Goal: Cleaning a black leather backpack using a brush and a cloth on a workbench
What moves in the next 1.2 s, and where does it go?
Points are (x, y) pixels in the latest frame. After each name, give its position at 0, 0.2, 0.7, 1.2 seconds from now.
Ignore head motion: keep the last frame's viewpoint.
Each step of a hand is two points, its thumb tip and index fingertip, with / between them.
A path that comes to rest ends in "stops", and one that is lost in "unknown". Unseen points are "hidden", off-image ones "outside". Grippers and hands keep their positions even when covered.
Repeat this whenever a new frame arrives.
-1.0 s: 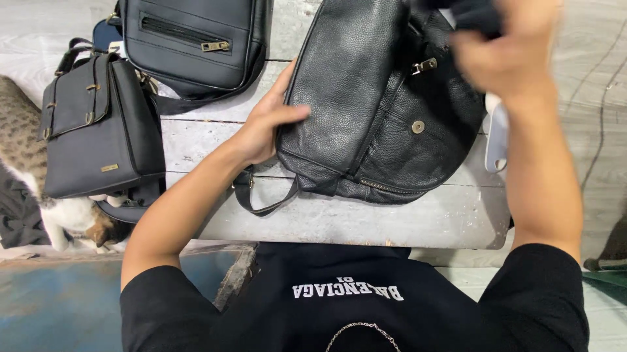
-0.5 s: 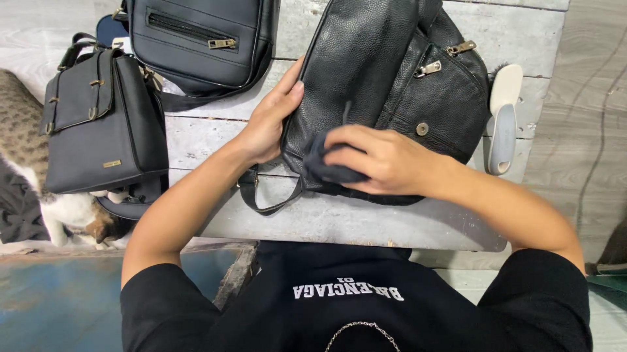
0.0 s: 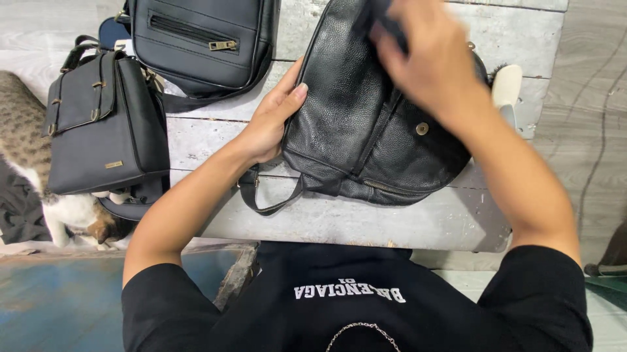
dark cleaning cloth: (384, 22) (328, 154) (313, 168) hidden
left hand: (305, 89)/(311, 56) (303, 90)/(311, 56) (298, 86)/(311, 59) (291, 82)/(311, 59)
right hand: (382, 32)/(391, 17) (331, 168)/(328, 149) (322, 159)/(318, 160) unknown

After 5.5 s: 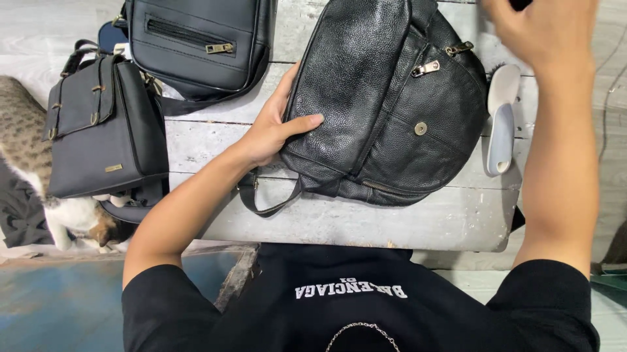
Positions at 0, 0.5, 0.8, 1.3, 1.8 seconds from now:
left hand: (320, 117)/(310, 60) (314, 107)/(312, 61) (321, 125)/(310, 61) (321, 129)/(304, 62) (322, 132)/(299, 57)

